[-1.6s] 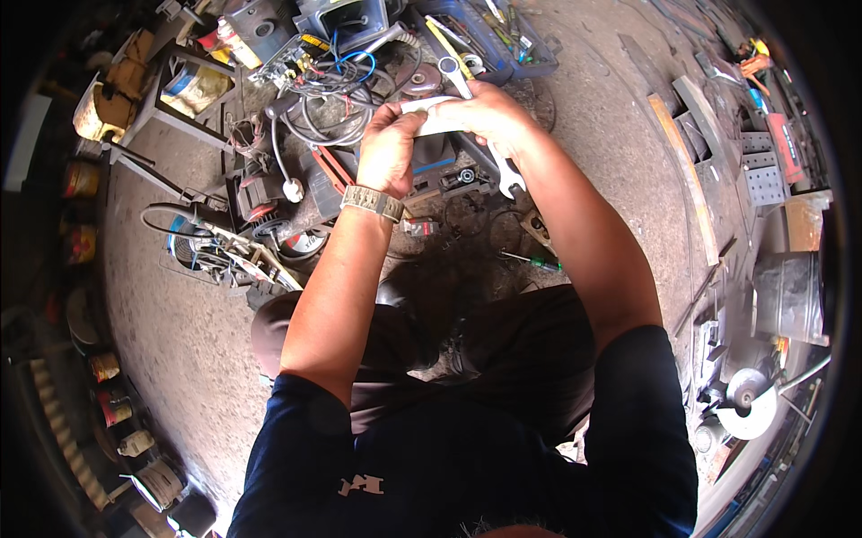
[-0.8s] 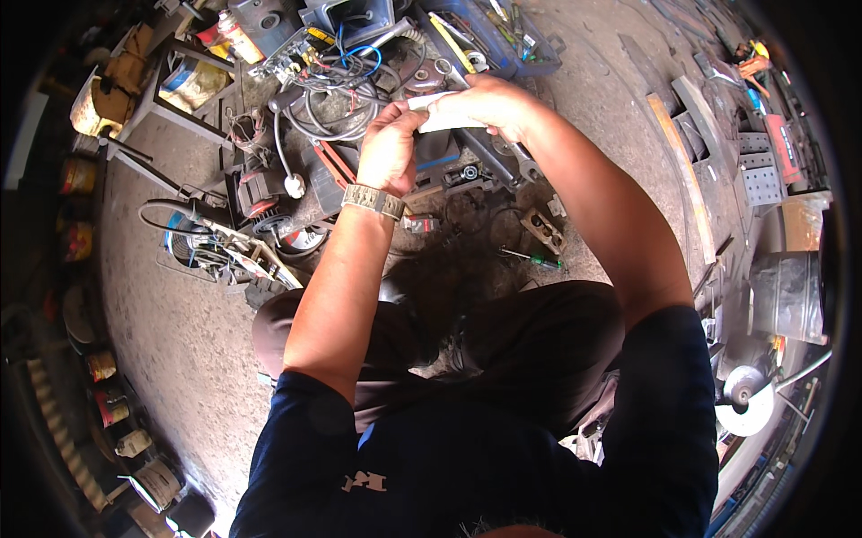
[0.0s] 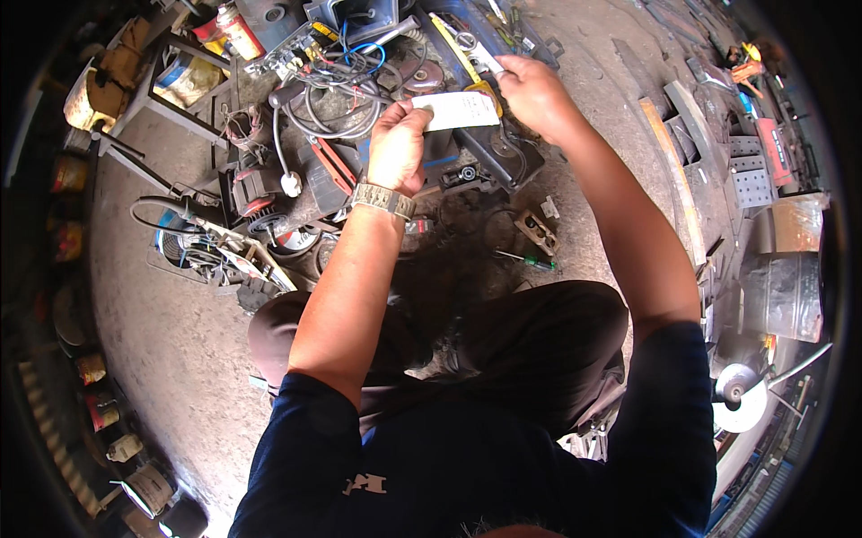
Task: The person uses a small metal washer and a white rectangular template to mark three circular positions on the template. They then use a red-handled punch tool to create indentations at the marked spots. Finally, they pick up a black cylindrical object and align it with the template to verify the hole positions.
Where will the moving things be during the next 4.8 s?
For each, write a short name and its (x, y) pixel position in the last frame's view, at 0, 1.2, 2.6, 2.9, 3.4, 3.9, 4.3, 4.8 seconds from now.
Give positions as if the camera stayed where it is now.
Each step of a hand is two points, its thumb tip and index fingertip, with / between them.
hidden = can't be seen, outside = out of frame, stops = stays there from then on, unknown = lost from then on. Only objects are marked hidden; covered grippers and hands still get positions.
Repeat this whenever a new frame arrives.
silver combination wrench: (475, 50) (444, 103) (442, 105) (443, 103) (445, 99) (442, 85) (444, 107) (442, 105)
right hand: (492, 80)/(489, 62) (495, 129)/(459, 96) (491, 131)/(460, 103) (495, 125)/(460, 96) (496, 123)/(462, 98) (496, 115)/(460, 86) (497, 125)/(463, 104) (487, 121)/(460, 99)

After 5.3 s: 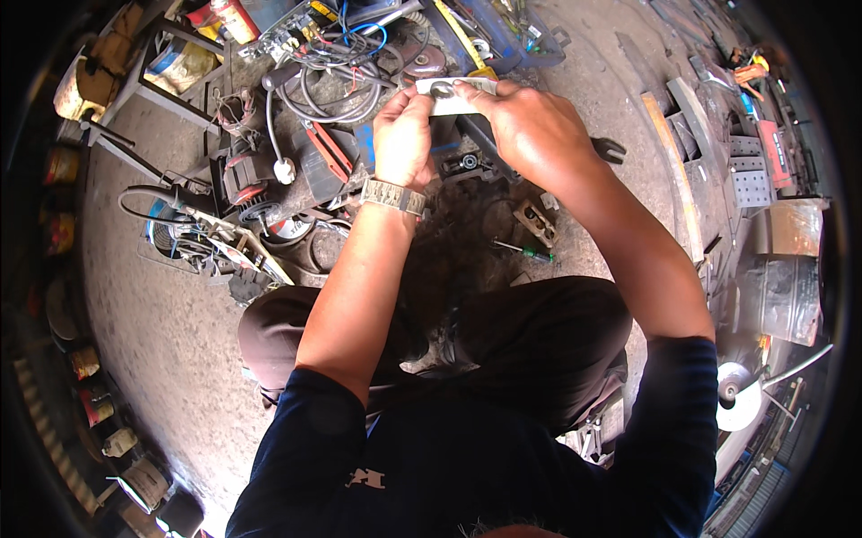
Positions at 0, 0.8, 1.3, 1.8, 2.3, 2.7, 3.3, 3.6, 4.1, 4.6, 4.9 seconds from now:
silver combination wrench: (446, 90) (449, 68) (449, 67) (447, 77) (453, 72) (448, 90) (448, 91) (450, 66) (448, 89) (450, 77) (451, 86)
left hand: (431, 96)/(435, 84) (427, 95)/(435, 84) (430, 95)/(437, 85) (430, 95)/(436, 83) (428, 96)/(437, 84) (428, 97)/(411, 81) (428, 124)/(447, 108) stops
right hand: (497, 109)/(466, 85) (505, 103)/(466, 77) (502, 106)/(466, 75) (502, 107)/(465, 74) (509, 104)/(472, 71) (506, 120)/(465, 89) (492, 111)/(472, 91) (501, 95)/(474, 69) (501, 116)/(468, 87) (501, 102)/(468, 73) (503, 107)/(467, 79)

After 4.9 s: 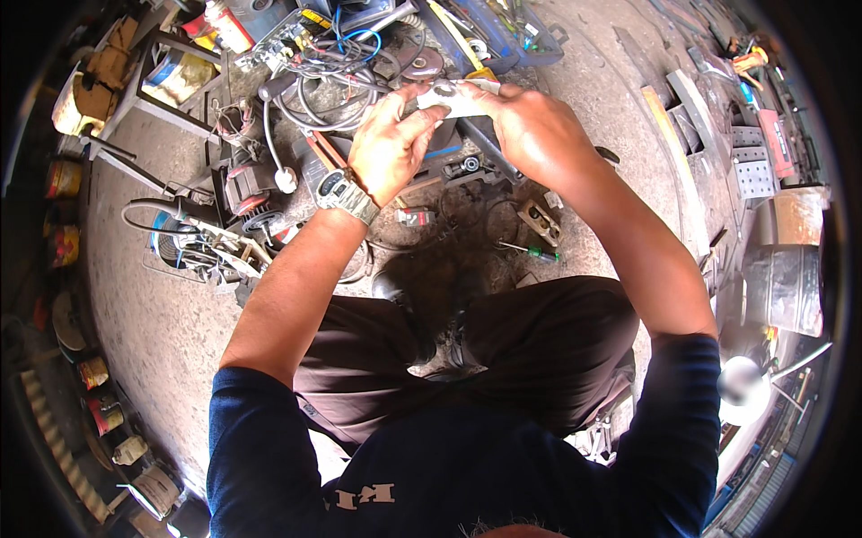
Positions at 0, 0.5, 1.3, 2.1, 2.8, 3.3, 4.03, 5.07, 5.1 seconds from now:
silver combination wrench: (447, 90) (446, 95) (446, 95) (459, 101) stops
left hand: (427, 126)/(444, 111) (427, 125)/(443, 111) (435, 129)/(442, 112) (437, 125)/(438, 114) (440, 127)/(433, 118) (439, 127)/(442, 109) (440, 122)/(431, 104) (438, 128)/(438, 89) (439, 129)/(439, 91)
right hand: (500, 110)/(463, 82) (504, 117)/(468, 94) (501, 120)/(466, 94) (513, 138)/(479, 101) (509, 136)/(481, 105) (512, 136)/(481, 102) (512, 136)/(480, 101) (515, 142)/(481, 106) (516, 143)/(482, 107)

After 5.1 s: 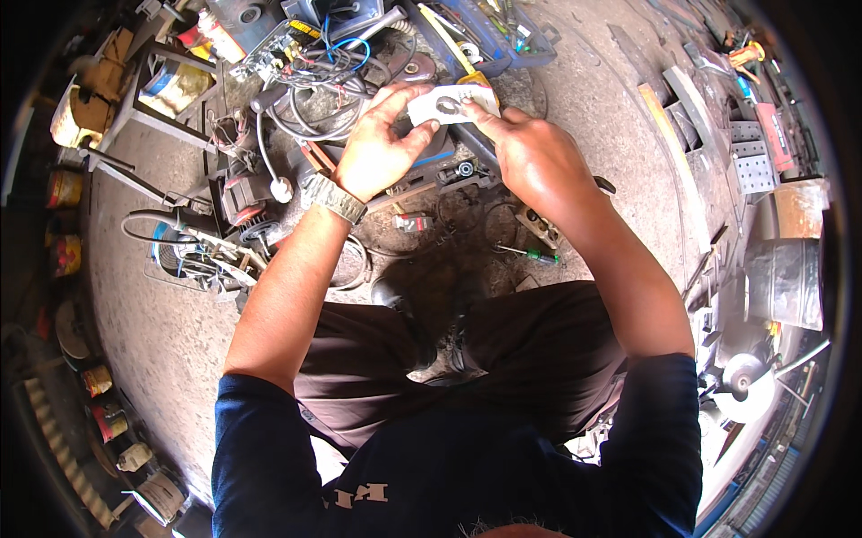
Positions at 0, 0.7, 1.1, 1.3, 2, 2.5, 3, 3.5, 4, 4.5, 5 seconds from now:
silver combination wrench: (453, 106) (441, 94) (439, 104) (439, 105) (439, 105) (439, 95) (437, 83) (441, 79) (442, 93) (440, 101) (440, 103)
right hand: (508, 141)/(472, 106) (497, 128)/(459, 91) (499, 131)/(455, 98) (499, 131)/(454, 97) (501, 134)/(453, 103) (497, 128)/(454, 86) (498, 123)/(455, 85) (498, 125)/(455, 87) (497, 122)/(457, 87) (501, 135)/(456, 102) (499, 139)/(456, 103)

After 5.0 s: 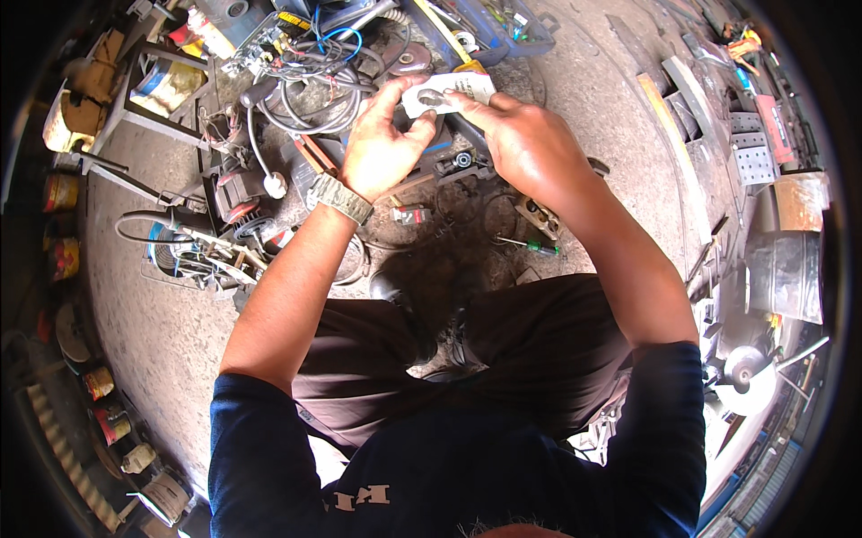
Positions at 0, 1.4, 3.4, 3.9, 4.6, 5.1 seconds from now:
silver combination wrench: (436, 98) (441, 89) (423, 117) (420, 111) (434, 119) (422, 114)
right hand: (499, 134)/(453, 98) (480, 115)/(455, 88) (471, 123)/(441, 97) (473, 113)/(443, 97) (481, 128)/(450, 102) (478, 116)/(426, 99)

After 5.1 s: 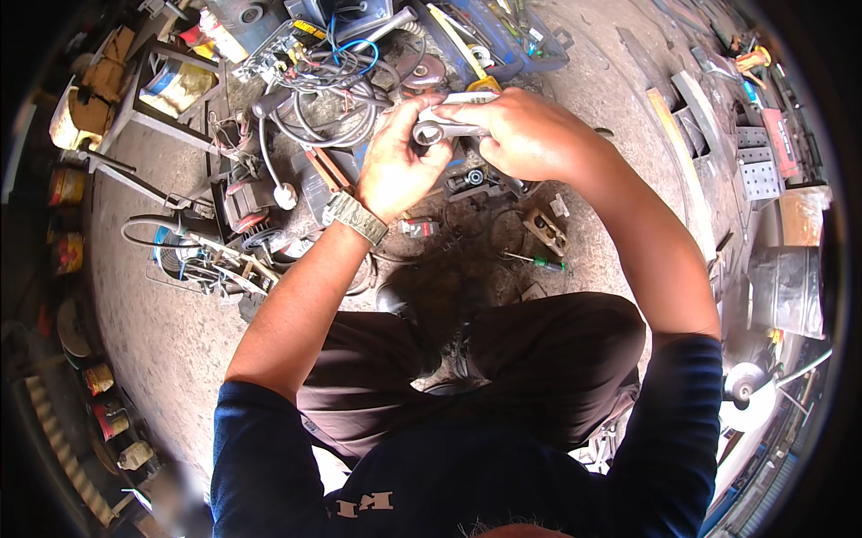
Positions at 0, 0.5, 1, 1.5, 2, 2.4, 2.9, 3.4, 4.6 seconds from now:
white rectangular paper template: (455, 102) (451, 106) (451, 104) (453, 103) (452, 103) (433, 103) (451, 103) stops
silver combination wrench: (436, 132) (436, 141) (431, 141) (427, 143) (425, 141) (416, 128) (417, 138) (426, 135) (431, 136)
right hand: (493, 136)/(441, 117) (493, 141)/(441, 126) (491, 136)/(447, 124) (481, 135)/(440, 116) (471, 137)/(436, 121) (475, 131)/(435, 118) (472, 138)/(431, 118) (481, 132)/(439, 116) (493, 135)/(442, 117)

